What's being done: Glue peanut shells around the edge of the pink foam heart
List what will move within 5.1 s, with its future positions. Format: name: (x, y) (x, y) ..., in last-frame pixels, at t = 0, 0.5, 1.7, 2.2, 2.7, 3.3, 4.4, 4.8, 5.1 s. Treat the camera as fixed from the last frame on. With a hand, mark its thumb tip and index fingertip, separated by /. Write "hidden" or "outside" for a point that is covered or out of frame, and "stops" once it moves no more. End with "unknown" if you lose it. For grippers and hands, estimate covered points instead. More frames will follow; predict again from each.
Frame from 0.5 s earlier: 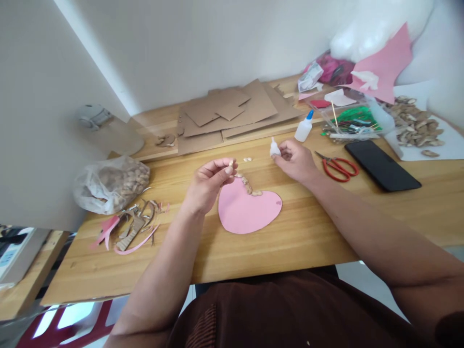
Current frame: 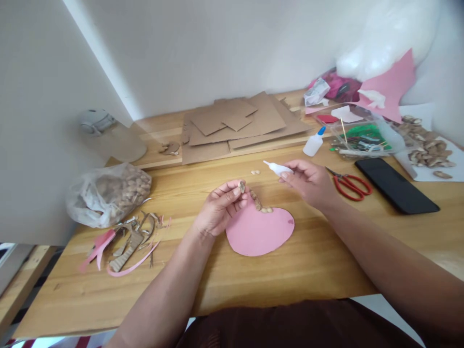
small white glue bottle with bare nozzle: (281, 169) (282, 171) (273, 178) (276, 184) (275, 189) stops
peanut shell half: (242, 187) (244, 190) (250, 193) stops
left hand: (244, 190)/(242, 187) (244, 193)/(242, 188) (249, 199)/(247, 191) stops
right hand: (280, 174)/(279, 169) (283, 174)/(283, 168) (274, 183)/(272, 177) (277, 186)/(276, 180) (275, 192)/(273, 186) (273, 194)/(272, 191) stops

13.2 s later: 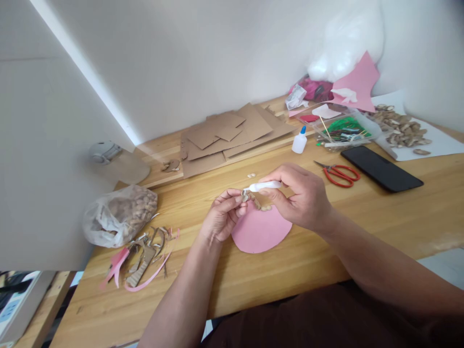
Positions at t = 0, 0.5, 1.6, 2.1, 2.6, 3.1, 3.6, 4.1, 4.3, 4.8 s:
small white glue bottle with bare nozzle: (264, 186) (265, 184) (262, 192) (260, 193) (260, 195) (260, 194) stops
left hand: (245, 198)/(240, 194) (243, 197)/(238, 194) (239, 193)/(233, 191) stops
right hand: (266, 187)/(266, 187) (265, 186)/(267, 187) (264, 193)/(262, 193) (262, 194)/(259, 195) (263, 194)/(257, 195) (262, 194)/(257, 195) (263, 194)/(259, 196) (263, 192)/(261, 194) stops

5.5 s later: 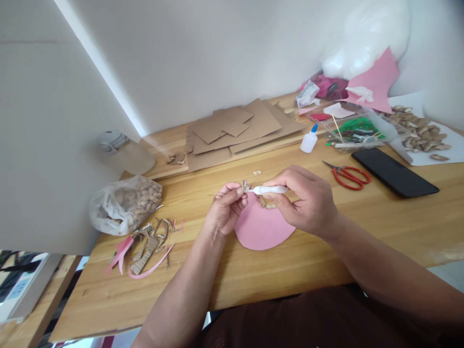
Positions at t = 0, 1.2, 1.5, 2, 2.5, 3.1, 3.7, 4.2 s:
small white glue bottle with bare nozzle: (269, 190) (268, 192) (268, 192) (268, 192) (273, 179) (270, 157) (284, 184) (286, 204)
peanut shell half: (246, 186) (246, 186) (246, 185) (246, 186) (245, 184) (235, 199) (239, 197) (239, 195)
left hand: (245, 189)/(237, 188) (246, 189)/(238, 188) (247, 188)/(238, 188) (246, 189)/(238, 188) (245, 189)/(237, 186) (235, 204)/(233, 199) (236, 205)/(237, 198) (236, 202)/(238, 196)
right hand: (272, 190)/(268, 191) (270, 192)/(267, 193) (269, 194)/(265, 193) (269, 193)/(266, 193) (272, 180)/(275, 180) (272, 159)/(278, 157) (283, 187)/(286, 183) (288, 206)/(289, 203)

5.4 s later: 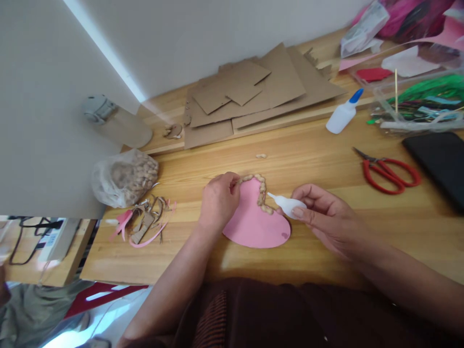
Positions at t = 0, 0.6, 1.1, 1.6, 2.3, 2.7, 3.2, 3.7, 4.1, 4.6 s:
small white glue bottle with bare nozzle: (290, 206) (289, 206) (292, 200) (296, 194) (300, 188) (300, 188) (298, 185) (300, 182) (304, 183) (305, 184)
left hand: (237, 185)/(241, 182) (235, 185)/(241, 187) (231, 186)/(242, 185) (230, 183)/(239, 184) (231, 185)/(239, 184) (231, 185)/(239, 185) (223, 182)/(235, 180) (218, 180)/(227, 175) (223, 183)/(235, 175) (231, 186)/(237, 182)
right hand: (291, 208)/(295, 203) (290, 208)/(294, 203) (294, 204)/(297, 197) (300, 200)/(301, 189) (301, 196)/(304, 183) (301, 196)/(305, 183) (300, 191)/(306, 181) (300, 186)/(306, 179) (304, 186)/(309, 182) (304, 187)/(309, 183)

